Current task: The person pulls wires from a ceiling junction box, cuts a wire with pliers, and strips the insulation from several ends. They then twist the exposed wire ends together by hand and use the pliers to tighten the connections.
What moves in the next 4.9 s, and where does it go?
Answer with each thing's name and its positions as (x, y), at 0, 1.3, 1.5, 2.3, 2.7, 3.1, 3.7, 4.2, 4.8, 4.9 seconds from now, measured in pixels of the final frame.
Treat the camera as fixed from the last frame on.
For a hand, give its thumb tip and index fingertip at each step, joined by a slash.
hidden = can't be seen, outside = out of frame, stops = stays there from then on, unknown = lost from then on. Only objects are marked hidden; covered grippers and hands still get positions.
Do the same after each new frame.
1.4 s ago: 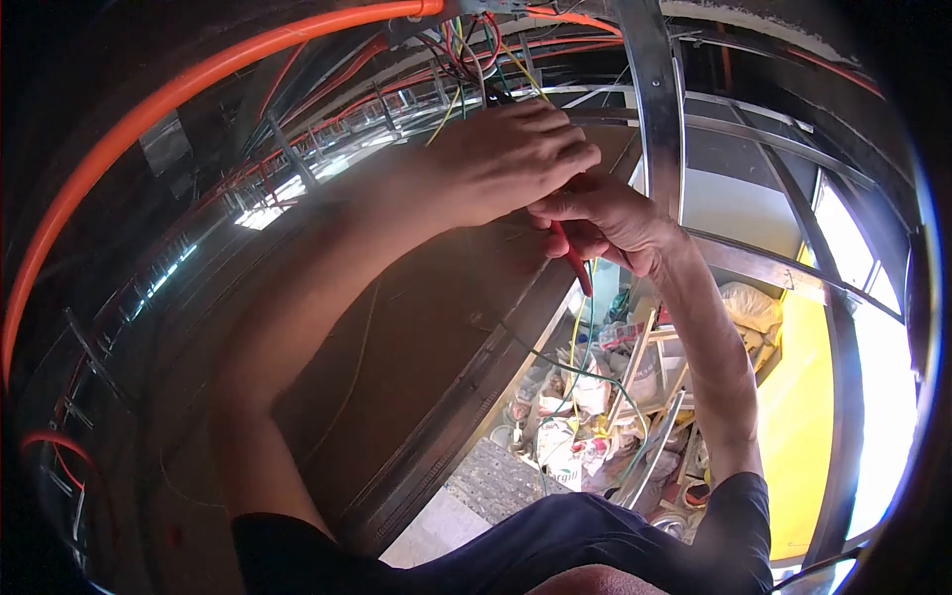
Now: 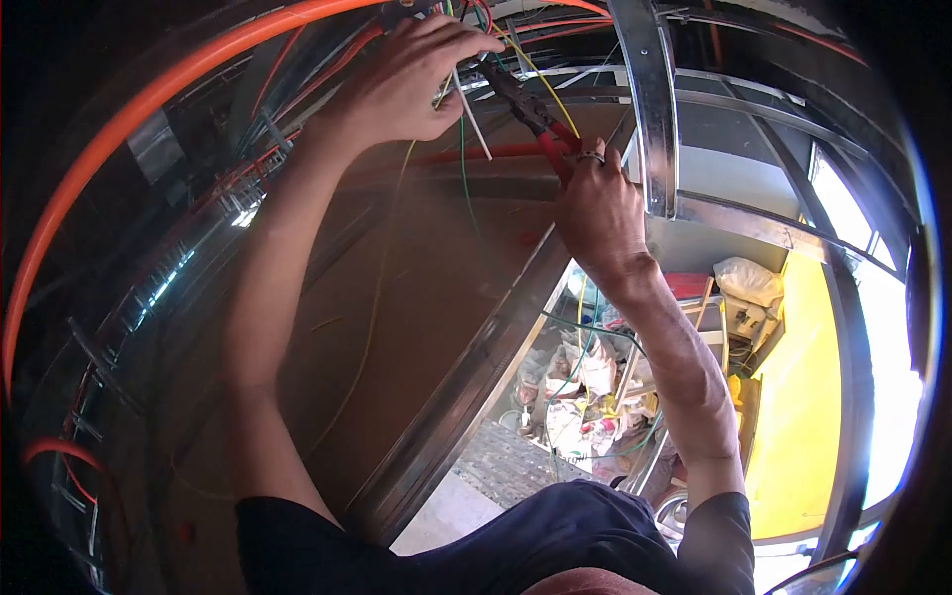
red-handled pliers: (550, 137) (530, 119) (533, 120) (548, 149) (545, 132) (555, 139) (547, 135) (522, 111) stops
left hand: (461, 83)/(503, 34) (453, 40)/(476, 31) (466, 48)/(491, 34) (573, 170)/(575, 148) (569, 158)/(574, 143) (513, 101)/(550, 48) (451, 44)/(459, 26) (459, 27)/(460, 18) (469, 64)/(505, 20) (469, 74)/(507, 26)
right hand: (580, 175)/(590, 158) (570, 134)/(542, 152) (568, 145)/(539, 166) (556, 179)/(557, 202) (569, 204)/(603, 152) (582, 180)/(595, 170) (561, 170)/(578, 179) (545, 140)/(530, 179) (554, 149)/(529, 188) (554, 148)/(529, 188)

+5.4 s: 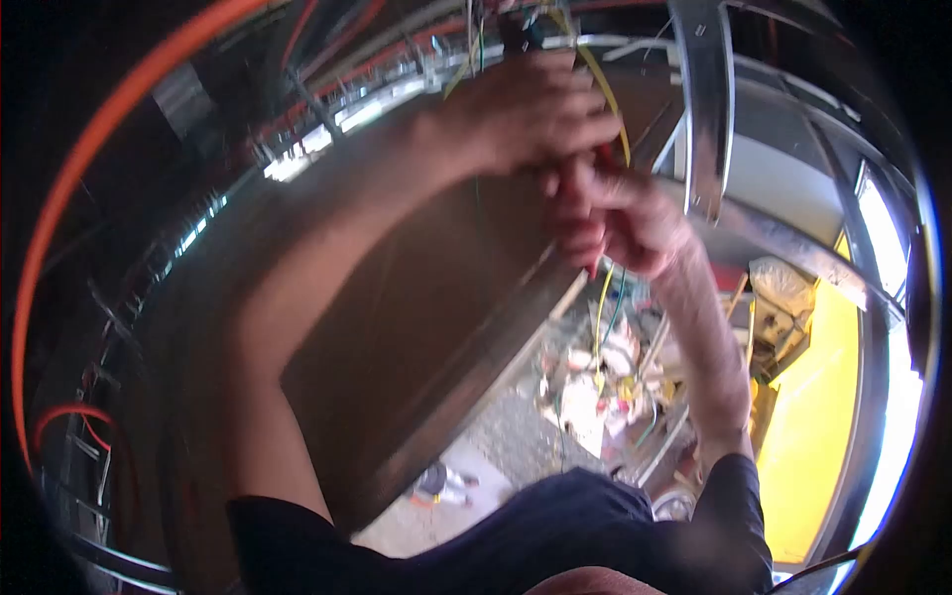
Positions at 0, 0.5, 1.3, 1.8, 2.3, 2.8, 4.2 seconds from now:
red-handled pliers: (568, 149) hidden hidden hidden hidden (586, 91) (567, 90)
bunch of red, white and black wires: (509, 12) hidden hidden hidden hidden outside outside
left hand: (578, 148)/(597, 128) (534, 337)/(519, 314) (529, 382)/(524, 360) unknown
right hand: (586, 155)/(553, 191) (587, 167)/(557, 191) (565, 157)/(542, 180) unknown

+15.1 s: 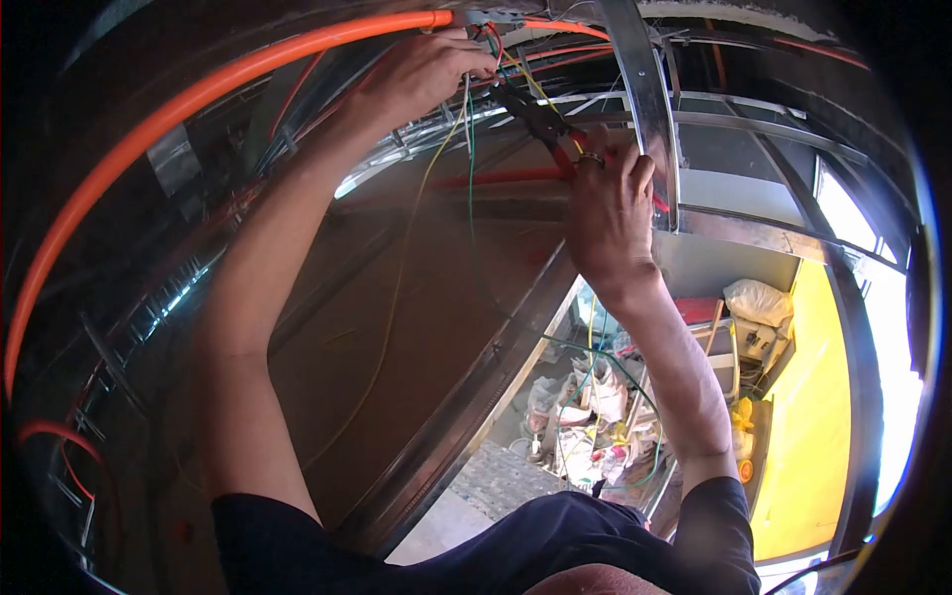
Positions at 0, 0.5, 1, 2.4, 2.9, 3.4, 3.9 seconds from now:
right hand: (589, 188)/(601, 140) (585, 167)/(600, 135) (590, 172)/(604, 135) (554, 161)/(533, 177) (586, 193)/(600, 138) (584, 188)/(596, 126) (585, 174)/(590, 126)

